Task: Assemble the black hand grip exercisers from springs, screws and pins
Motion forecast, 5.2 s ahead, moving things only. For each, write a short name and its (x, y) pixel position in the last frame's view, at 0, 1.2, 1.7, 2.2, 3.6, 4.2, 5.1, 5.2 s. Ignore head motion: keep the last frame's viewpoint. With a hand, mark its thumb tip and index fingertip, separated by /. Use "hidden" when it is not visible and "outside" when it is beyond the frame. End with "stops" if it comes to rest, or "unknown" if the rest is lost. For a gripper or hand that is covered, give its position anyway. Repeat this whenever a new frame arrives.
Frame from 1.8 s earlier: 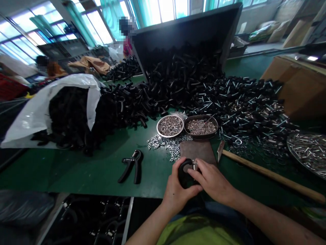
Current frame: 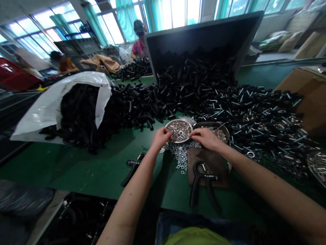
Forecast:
black hand grip exerciser (hooked handle): (196, 182) (196, 182) (196, 182) (196, 182) (203, 181) (197, 175) (208, 180) (208, 179)
black grip handle with spring and screw: (210, 190) (210, 190) (211, 190) (210, 191) (215, 197) (209, 192) (196, 180) (195, 178)
wooden-handled hammer: (262, 180) (262, 180) (262, 180) (262, 180) (254, 190) (256, 202) (258, 183) (258, 183)
left hand: (172, 133)/(171, 135) (180, 147)/(178, 147) (182, 134)/(183, 134) (184, 135)/(183, 133) (211, 179)/(214, 181) (197, 184)/(196, 178) (213, 191)/(209, 178) (209, 176)/(205, 165)
right hand: (192, 137)/(189, 138) (206, 160)/(202, 159) (201, 163)/(198, 164) (203, 163)/(200, 163) (230, 174)/(220, 164) (245, 197)/(234, 183) (222, 136)/(223, 136) (220, 135)/(219, 135)

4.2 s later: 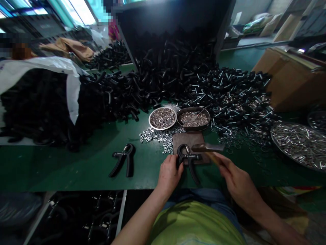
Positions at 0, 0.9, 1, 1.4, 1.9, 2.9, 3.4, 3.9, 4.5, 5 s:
black hand grip exerciser (hooked handle): (182, 157) (192, 159) stops
black grip handle with spring and screw: (193, 169) (181, 161) stops
wooden-handled hammer: (224, 167) (230, 154) (230, 154) (230, 154) (230, 154) (230, 154) (230, 154) (230, 154) (256, 164) (222, 155)
left hand: (181, 164)/(180, 158) (191, 165)/(189, 156) (187, 154)/(186, 145) (194, 124)/(193, 122) (193, 120)/(193, 120) (177, 146)/(175, 148) (190, 153)/(187, 153) (190, 153)/(186, 153) (190, 153)/(187, 152) (183, 148)/(182, 152)
right hand: (218, 166)/(211, 157) (203, 118)/(204, 119) (202, 118)/(201, 118) (201, 117)/(201, 118) (202, 123)/(202, 122) (187, 142)/(188, 142) (187, 143)/(188, 143) (195, 145)/(192, 141) (233, 156)/(232, 151) (212, 150)/(204, 139)

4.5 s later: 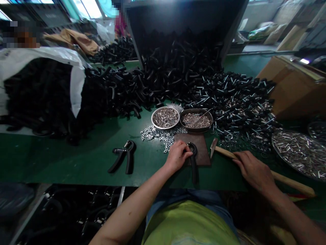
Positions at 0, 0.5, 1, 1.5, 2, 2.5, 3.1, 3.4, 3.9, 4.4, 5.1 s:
black hand grip exerciser (hooked handle): (193, 161) (193, 161) (195, 161) (196, 160) (195, 161) (195, 160) (194, 161) (195, 161) (192, 159) (125, 155) hidden
black grip handle with spring and screw: (181, 161) (181, 161) (182, 164) (183, 164) (182, 166) (182, 166) (182, 161) (182, 161) (180, 160) (111, 162) hidden
wooden-handled hammer: (257, 169) (225, 158) (227, 161) (231, 160) (228, 161) (227, 159) (224, 169) (227, 167) (223, 153) (234, 156) (244, 159)
left hand: (192, 154)/(189, 153) (185, 148)/(184, 152) (188, 149)/(185, 152) (192, 152)/(189, 152) (193, 153)/(189, 152) (193, 153)/(190, 152) (186, 164)/(182, 162) (186, 162)/(182, 161) (184, 160)/(180, 161) (117, 156)/(116, 156) (177, 105)/(177, 103)
right hand: (234, 160)/(233, 155) (215, 153)/(207, 141) (214, 153)/(206, 145) (222, 154)/(215, 146) (223, 157)/(214, 148) (223, 156)/(215, 147) (220, 166)/(208, 153) (222, 163)/(210, 150) (216, 151)/(210, 141) (237, 162)/(229, 150) (236, 159)/(230, 152)

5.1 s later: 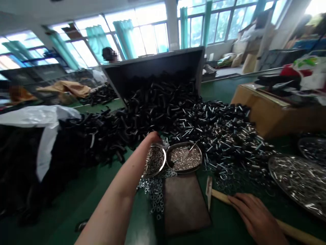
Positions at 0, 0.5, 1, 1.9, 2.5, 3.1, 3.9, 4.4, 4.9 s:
wooden-handled hammer: (250, 212) (260, 226) stops
black plastic grip handle: hidden (153, 125) (117, 201) (145, 210) (158, 225) (162, 232) (178, 243) outside (172, 238)
steel coil spring: hidden hidden hidden (199, 218) (193, 211) (182, 224) (185, 213) (191, 220) (172, 203)
left hand: (163, 141)/(163, 139) (158, 129)/(156, 123) (107, 189)/(109, 193) (160, 212)/(158, 210) (175, 227)/(175, 215) (181, 237)/(178, 228) (191, 232)/(188, 223) outside (170, 213)/(182, 220)
right hand: (240, 210)/(230, 199) (263, 168)/(259, 173) (255, 165)/(259, 171) (199, 222)/(196, 212) (187, 221)/(189, 209) (177, 228)/(180, 221) (180, 219)/(182, 212) (191, 194)/(191, 197) (193, 191)/(192, 192)

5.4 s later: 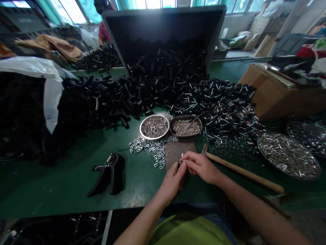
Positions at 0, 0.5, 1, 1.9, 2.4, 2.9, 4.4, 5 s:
black plastic grip handle: (181, 174) (172, 177) (170, 175) (167, 169) (164, 164) (172, 168) (173, 169) (164, 170)
steel coil spring: (182, 159) (174, 156) (165, 155) (163, 153) (168, 151) (177, 157) (179, 156) (165, 150)
adjusting screw with black knob: hidden (206, 118) (176, 163) (176, 165) (170, 162) (175, 168) (176, 168) (161, 157)
left hand: (185, 165)/(186, 173) (168, 156)/(179, 166) (167, 160)/(169, 161) (166, 160)/(168, 161) (176, 167)/(163, 158) (177, 175)/(171, 160) (177, 176)/(175, 157) (157, 154)/(164, 156)
right hand: (186, 160)/(182, 163) (209, 118)/(205, 116) (184, 166)/(176, 165) (178, 159)/(173, 158) (168, 155)/(171, 163) (150, 135)/(151, 137) (190, 129)/(191, 131) (178, 151)/(177, 151)

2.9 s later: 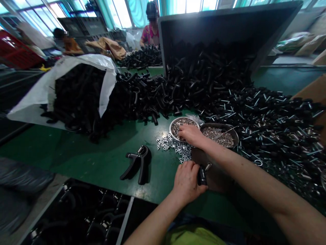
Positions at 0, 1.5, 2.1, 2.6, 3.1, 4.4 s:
wooden-handled hammer: (321, 222) (321, 222) (321, 222) (321, 222) (300, 214) (298, 208)
black plastic grip handle: (201, 177) (202, 179) (196, 179) (200, 181) (204, 179) (205, 172)
steel coil spring: (208, 167) (210, 167) (199, 157) (207, 160) (214, 172) (213, 161)
adjusting screw with black knob: (204, 178) (205, 179) (194, 163) (202, 168) (209, 182) (213, 172)
left hand: (206, 188)/(200, 169) (205, 188)/(206, 167) (190, 159)/(197, 163) (201, 167)/(203, 164) (211, 192)/(207, 172) (223, 183)/(206, 168)
right hand: (181, 136)/(181, 139) (223, 140)/(224, 142) (216, 163)/(213, 162) (208, 171)/(211, 170) (255, 189)/(261, 186) (249, 187)/(247, 170)

